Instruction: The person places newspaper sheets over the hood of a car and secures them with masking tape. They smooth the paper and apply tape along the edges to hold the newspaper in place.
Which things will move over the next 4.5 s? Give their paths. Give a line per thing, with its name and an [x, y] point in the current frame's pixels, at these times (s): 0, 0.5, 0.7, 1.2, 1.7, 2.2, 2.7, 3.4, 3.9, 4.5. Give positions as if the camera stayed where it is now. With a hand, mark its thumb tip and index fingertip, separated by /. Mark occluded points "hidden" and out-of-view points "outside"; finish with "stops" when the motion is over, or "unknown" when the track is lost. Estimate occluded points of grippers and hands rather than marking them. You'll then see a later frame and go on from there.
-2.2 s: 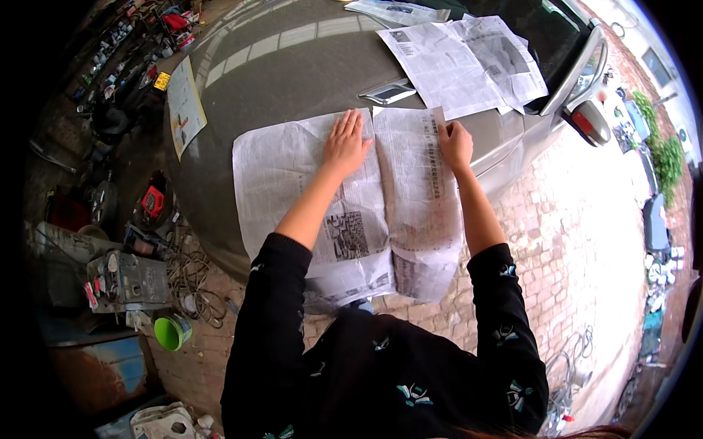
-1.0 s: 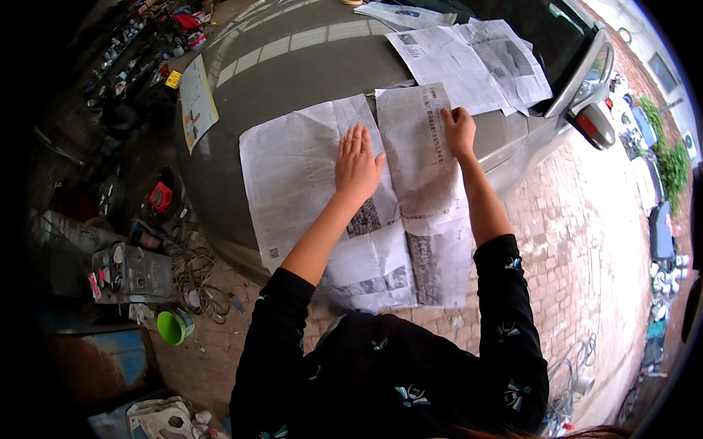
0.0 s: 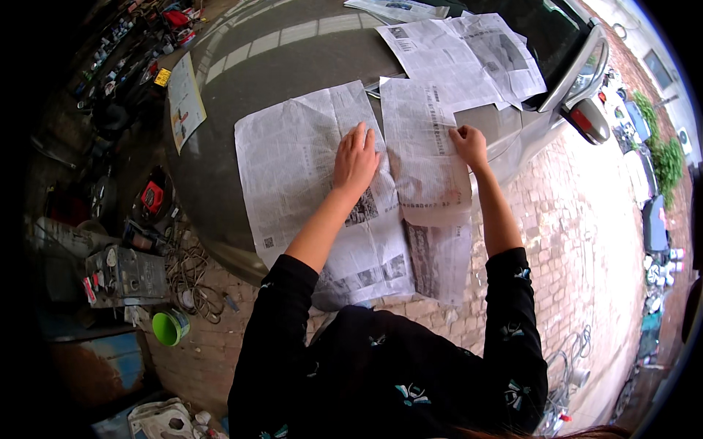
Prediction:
large newspaper sheet: [356, 198] [353, 198] [354, 198] [347, 205] [344, 194] [326, 167] [340, 161] [344, 161] [350, 159] [353, 163]
left hand: [380, 153]/[368, 128] [387, 178]/[370, 149] [388, 179]/[370, 151] [346, 189]/[324, 165] [280, 254]/[280, 256] [205, 180]/[207, 178] [258, 117]/[234, 110] [375, 139]/[367, 110] [371, 121]/[361, 99] [369, 120]/[360, 98]
right hand: [450, 129]/[456, 136] [452, 134]/[460, 145] [458, 139]/[465, 152] [449, 138]/[457, 140] [404, 69]/[416, 68] [433, 41]/[441, 42] [430, 85]/[437, 88] [429, 74]/[432, 83] [434, 89]/[440, 91] [438, 96]/[446, 103]

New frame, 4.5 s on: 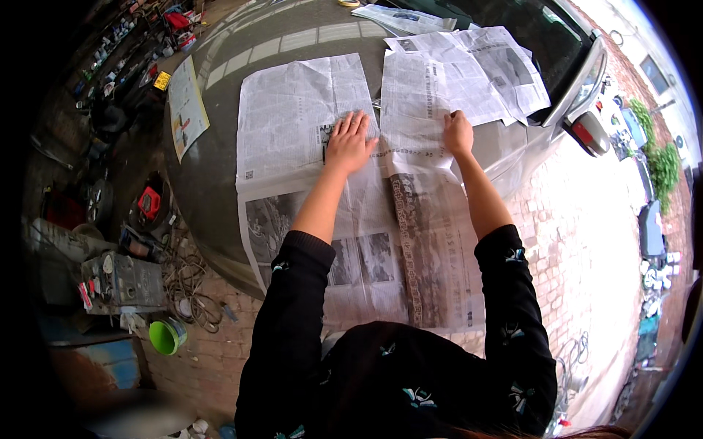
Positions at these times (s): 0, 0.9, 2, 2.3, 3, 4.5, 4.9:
right hand: [445, 113]/[452, 120] [446, 133]/[452, 141] [454, 147]/[460, 159] [459, 155]/[461, 173] [462, 169]/[465, 179] [477, 200]/[479, 207] [488, 246]/[479, 239]

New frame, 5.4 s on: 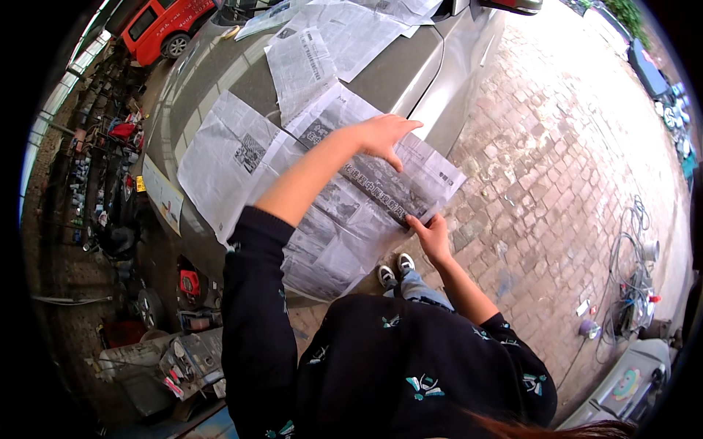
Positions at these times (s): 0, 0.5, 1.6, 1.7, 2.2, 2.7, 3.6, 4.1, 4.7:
large newspaper sheet: [308, 181] [300, 196] [300, 231] [299, 234] [305, 233] [302, 232] stops
left hand: [397, 166]/[423, 123] [373, 132]/[373, 123] [337, 179]/[337, 177] [340, 182]/[341, 179] [346, 187]/[345, 184] [347, 184]/[344, 183] [347, 178]/[344, 176] [321, 175]/[319, 175] [329, 170]/[338, 165]
right hand: [408, 217]/[408, 211] [401, 221]/[401, 216] [447, 194]/[447, 179] [404, 184]/[406, 170] [357, 186]/[360, 184] [424, 197]/[424, 194] [371, 181]/[374, 183] [373, 183]/[378, 186] [375, 186]/[378, 188]

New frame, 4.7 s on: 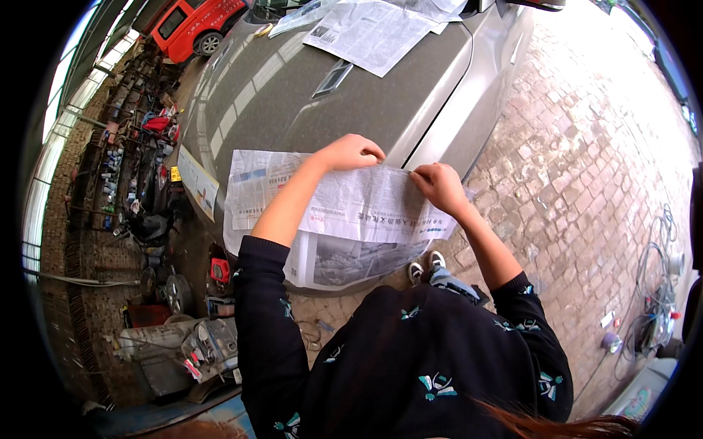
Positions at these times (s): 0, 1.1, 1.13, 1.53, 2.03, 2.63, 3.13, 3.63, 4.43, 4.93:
large newspaper sheet: [338, 219] [332, 224] [333, 223] [330, 223] [336, 222] [331, 204] [354, 179] [362, 175] [368, 177] [375, 173]
left hand: [370, 160]/[380, 157] [386, 171]/[384, 172] [383, 171]/[382, 171] [348, 168]/[347, 168] [365, 193]/[369, 147] [363, 118]/[360, 117] [380, 81]/[391, 65] [394, 95]/[404, 79] [400, 91]/[408, 76] [391, 89]/[402, 74]
right hand: [415, 177]/[418, 179] [400, 173]/[404, 168] [399, 172]/[405, 170] [398, 170]/[405, 173] [394, 151]/[400, 151] [464, 135]/[467, 138] [434, 142]/[436, 149] [440, 131]/[443, 134] [466, 107]/[472, 117] [474, 122]/[478, 129]

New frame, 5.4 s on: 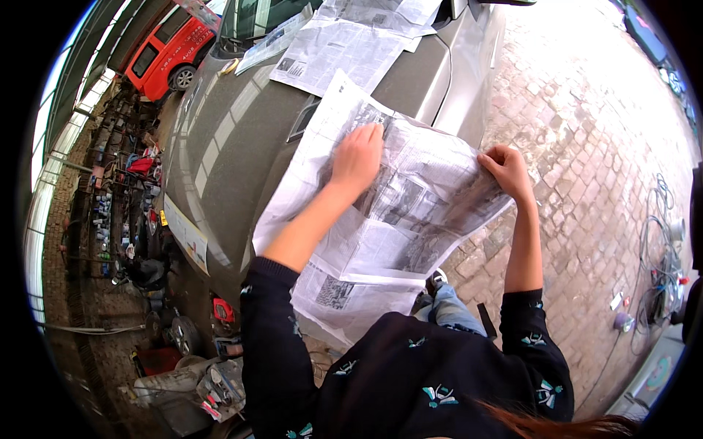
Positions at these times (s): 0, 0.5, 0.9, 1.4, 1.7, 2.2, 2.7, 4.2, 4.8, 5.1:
large newspaper sheet: [368, 214] [364, 220] [365, 219] [363, 226] [364, 225] [362, 237] [355, 243] [355, 270] [349, 277] [348, 275]
left hand: [379, 149]/[377, 129] [367, 145]/[372, 123] [381, 137]/[380, 112] [374, 133]/[380, 112] [370, 131]/[379, 112] [372, 130]/[380, 111] [354, 150]/[360, 136] [337, 180]/[340, 158] stops
right hand: [479, 158]/[483, 162] [484, 180]/[487, 182] [488, 187]/[490, 191] [507, 214]/[497, 208] [503, 213]/[500, 213] [500, 225]/[499, 223] [491, 229]/[489, 230] [483, 240]/[481, 239] [481, 246]/[479, 251] [477, 249]/[475, 255]

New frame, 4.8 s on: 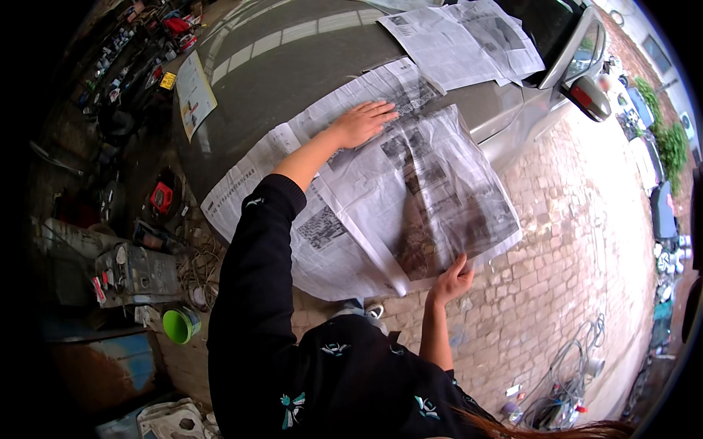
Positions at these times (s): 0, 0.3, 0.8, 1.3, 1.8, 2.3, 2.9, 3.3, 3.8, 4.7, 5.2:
large newspaper sheet: [368, 200] [367, 198] [373, 202] [374, 205] [387, 212] [395, 232] [417, 198] [449, 146] [449, 146] [412, 129] [410, 153]
narrow newspaper strip: [305, 134] [306, 132] [305, 131] [304, 130] [311, 126] [321, 135] [326, 133] [316, 134] [342, 78] [434, 34] [434, 34]
right hand: [463, 255]/[456, 260] [458, 257]/[450, 262] [453, 267]/[447, 267] [453, 265]/[453, 265] [453, 270]/[454, 269] [474, 257]/[476, 253] [476, 241]/[477, 236] [522, 174]/[528, 173] [365, 76]/[371, 55] outside outside

